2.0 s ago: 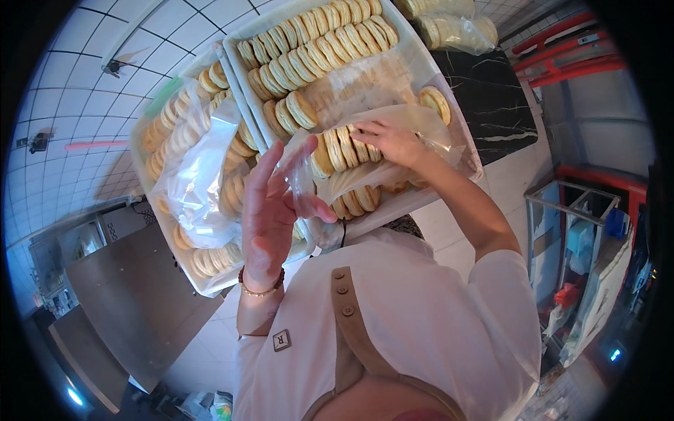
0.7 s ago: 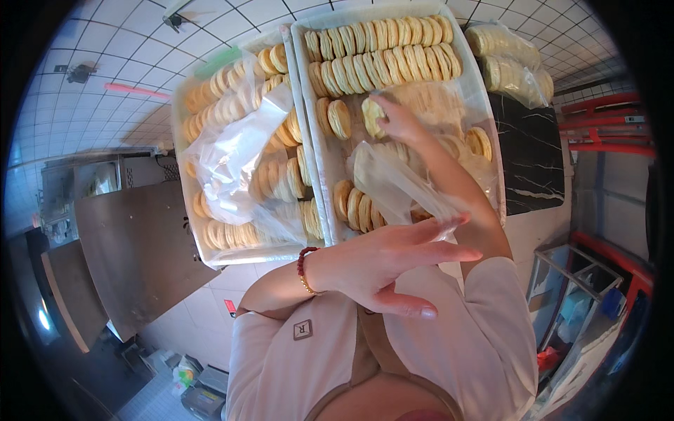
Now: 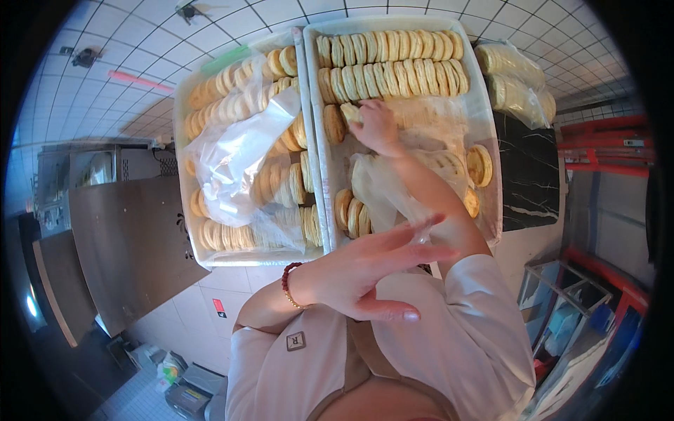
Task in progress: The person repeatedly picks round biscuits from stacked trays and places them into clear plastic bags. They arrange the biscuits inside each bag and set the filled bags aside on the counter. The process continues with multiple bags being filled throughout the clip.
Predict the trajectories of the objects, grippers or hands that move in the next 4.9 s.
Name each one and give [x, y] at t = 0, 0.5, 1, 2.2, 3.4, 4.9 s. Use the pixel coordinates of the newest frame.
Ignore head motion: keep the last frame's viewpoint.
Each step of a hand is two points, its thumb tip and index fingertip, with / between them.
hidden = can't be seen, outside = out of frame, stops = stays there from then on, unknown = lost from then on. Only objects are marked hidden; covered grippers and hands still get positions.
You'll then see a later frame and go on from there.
clear plastic bag of biscuits: [390, 187] [411, 190] [396, 196] [423, 197] [420, 186] [434, 183]
round pale biscuit: [352, 114] [399, 205] [357, 179] hidden hidden hidden
left hand: [411, 319]/[451, 248] [480, 324]/[523, 247] [476, 323]/[517, 260] [306, 237]/[365, 172] [343, 309]/[373, 199] [411, 166]/[414, 162]
right hand: [354, 120]/[363, 107] [458, 229]/[448, 208] [381, 192]/[373, 175] [434, 188]/[433, 177] [355, 179]/[348, 165] [437, 151]/[423, 161]

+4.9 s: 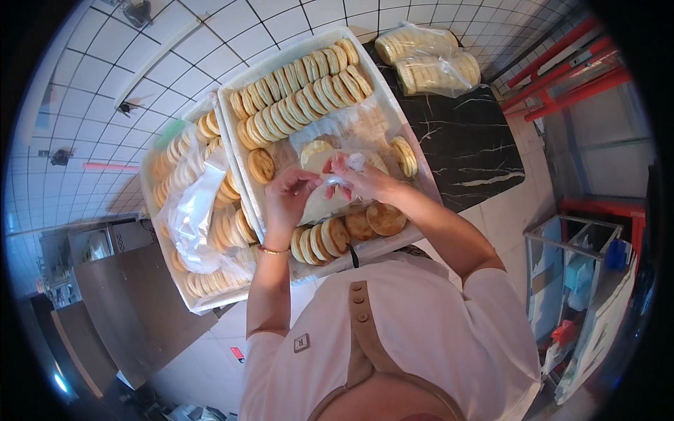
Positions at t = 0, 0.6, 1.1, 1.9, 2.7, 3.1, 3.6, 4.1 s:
clear plastic bag of biscuits: [342, 192] [332, 194] [336, 192] [340, 180] [321, 185] [380, 131] [453, 105] [454, 112]
stack of empty plastic bags: [197, 216] [197, 216] [197, 216] [197, 216] [197, 216] [197, 216] [195, 215] [184, 226]
left hand: [316, 183]/[316, 180] [308, 175]/[317, 178] [328, 182]/[334, 184] [314, 190]/[318, 182] [289, 189]/[282, 180] [351, 169]/[321, 139] [205, 214]/[190, 216] [165, 227]/[168, 227]
right hand: [332, 162]/[327, 176] [344, 173]/[328, 156] [312, 162]/[317, 182] [322, 194]/[324, 192] [323, 186]/[318, 182] [431, 119]/[423, 105] [481, 89]/[475, 83] [345, 109]/[338, 92]

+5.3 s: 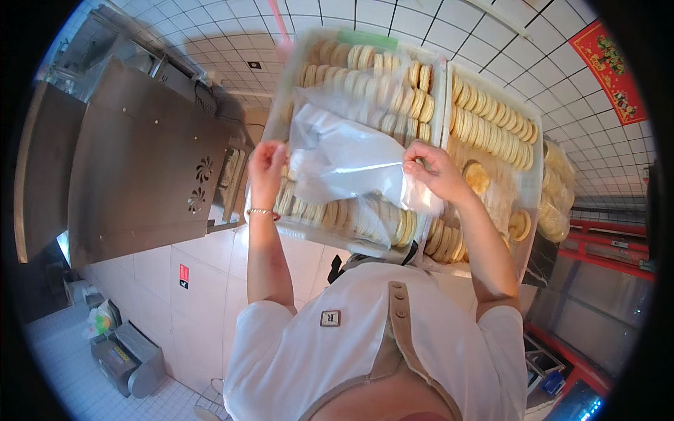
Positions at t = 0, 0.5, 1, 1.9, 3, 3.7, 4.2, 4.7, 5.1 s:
clear plastic bag: [348, 158] [369, 169] [363, 178] [364, 178] [535, 183] [497, 197] [496, 217] [496, 204] [497, 201]
stack of empty plastic bags: [342, 163] [363, 180] [363, 189] [354, 190] stops
left hand: [287, 148]/[286, 145] [329, 155]/[321, 147] [308, 158]/[300, 159] [301, 153]/[287, 159] [485, 182]/[489, 184] [506, 187]/[499, 191] [500, 188]/[499, 192] stops
right hand: [407, 170]/[406, 168] [420, 192]/[421, 191] [462, 184]/[463, 180] [434, 175]/[433, 172] [563, 189]/[563, 187] [494, 203]/[496, 185] [506, 196]/[502, 196] [509, 193]/[506, 196] [510, 195]/[508, 196]

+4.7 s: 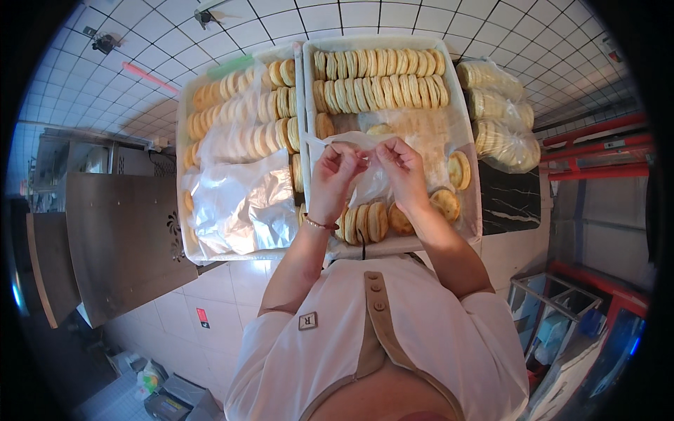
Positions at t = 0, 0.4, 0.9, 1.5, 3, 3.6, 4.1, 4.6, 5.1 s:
clear plastic bag: [360, 168] [364, 164] [335, 158] [379, 167] [383, 186] [387, 188] [336, 188] [284, 160] [292, 157]
round dark-browned biscuit: hidden hidden hidden [435, 95] [435, 95] [433, 104] [421, 182] stops
round pale biscuit: hidden hidden hidden [445, 90] [445, 103] stops
left hand: [354, 153]/[354, 152] [354, 152]/[355, 154] [251, 143]/[258, 139] [297, 149]/[308, 135] [344, 185]/[351, 181] [349, 190]/[355, 186] [258, 180]/[262, 174] [198, 186]/[189, 169] [210, 189]/[206, 174]
right hand: [378, 148]/[376, 153] [385, 149]/[382, 151] [416, 169]/[418, 170] [444, 160]/[440, 158] [425, 132]/[430, 110] [425, 122]/[432, 112] [428, 125]/[421, 109] [409, 154]/[411, 147] [364, 183]/[368, 156]

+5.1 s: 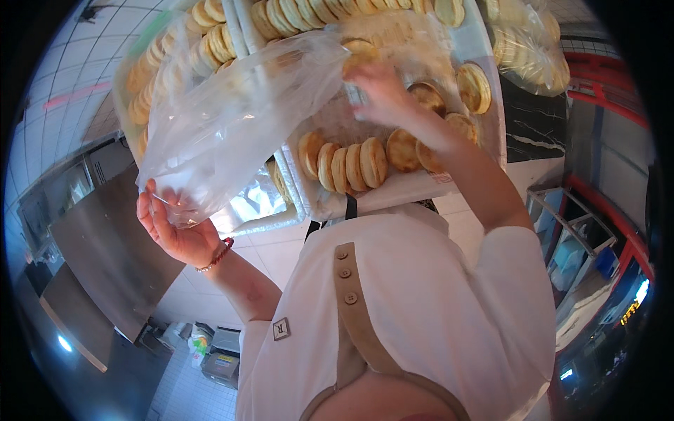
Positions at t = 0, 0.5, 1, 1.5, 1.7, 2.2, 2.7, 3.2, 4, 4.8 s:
clear plastic bag: [237, 121] [231, 129] [219, 143] [226, 143] [227, 154] [162, 196] [143, 219] [159, 172] [177, 204] [384, 115]
round golden biscuit: [358, 56] [358, 56] [358, 56] [358, 56] [358, 56] [358, 56] [358, 56] [358, 56] [347, 61] [441, 65]
handful of round biscuits: [363, 165] [367, 128] [364, 122] [367, 120] [427, 62] [251, 122] [192, 218] [207, 147] hidden hidden
pair of round biscuits: [319, 160] [319, 160] [319, 160] [319, 160] [319, 160] [319, 160] [323, 157] [329, 156] [354, 92] [428, 92]
left hand: [153, 210]/[142, 197] [153, 198]/[144, 186] [144, 212]/[137, 201] [172, 194]/[160, 169] [179, 193]/[158, 163] [98, 296]/[84, 280] [69, 279]/[56, 239] [69, 262]/[62, 231] [78, 257]/[60, 230] [144, 84]/[162, 13]
right hand: [349, 114]/[348, 78] [377, 131]/[366, 113] [384, 134]/[379, 90] [351, 121]/[357, 101] [424, 79]/[429, 54] [230, 110]/[234, 93] [328, 176]/[322, 128] [316, 154]/[321, 121] [351, 81]/[351, 62] [326, 54]/[337, 35]

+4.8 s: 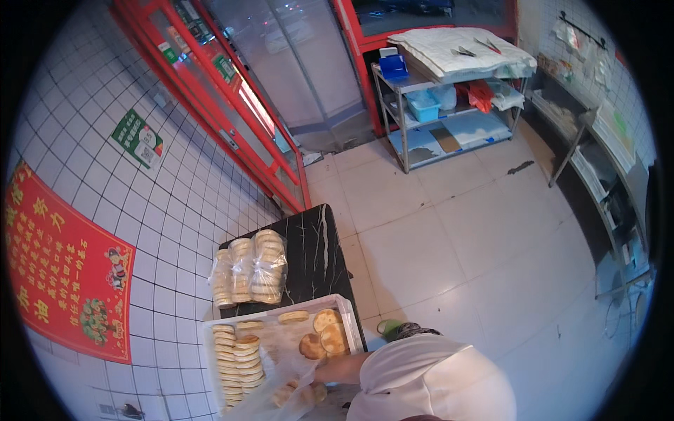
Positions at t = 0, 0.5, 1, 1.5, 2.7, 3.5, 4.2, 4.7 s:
clear plastic bag: [286, 387] [290, 404] [303, 406] outside [291, 415] [292, 398] [285, 392] [287, 394]
round golden biscuit: [277, 342] [274, 311] [292, 363] [301, 398] hidden hidden hidden hidden
pair of round biscuits: [291, 353] [284, 330] [305, 360] [310, 396] hidden hidden hidden hidden
round browned biscuit: [278, 414] [278, 414] [278, 414] [278, 414] [287, 408] [242, 339] [252, 336] [277, 348]
left hand: outside outside [324, 399]/[281, 406] outside outside outside outside outside
right hand: [287, 388]/[279, 379] [285, 319]/[275, 318] [312, 370]/[305, 363] [319, 399]/[310, 397] [291, 412]/[278, 402] [253, 343]/[242, 330] [264, 338]/[248, 328] [280, 343]/[277, 335]

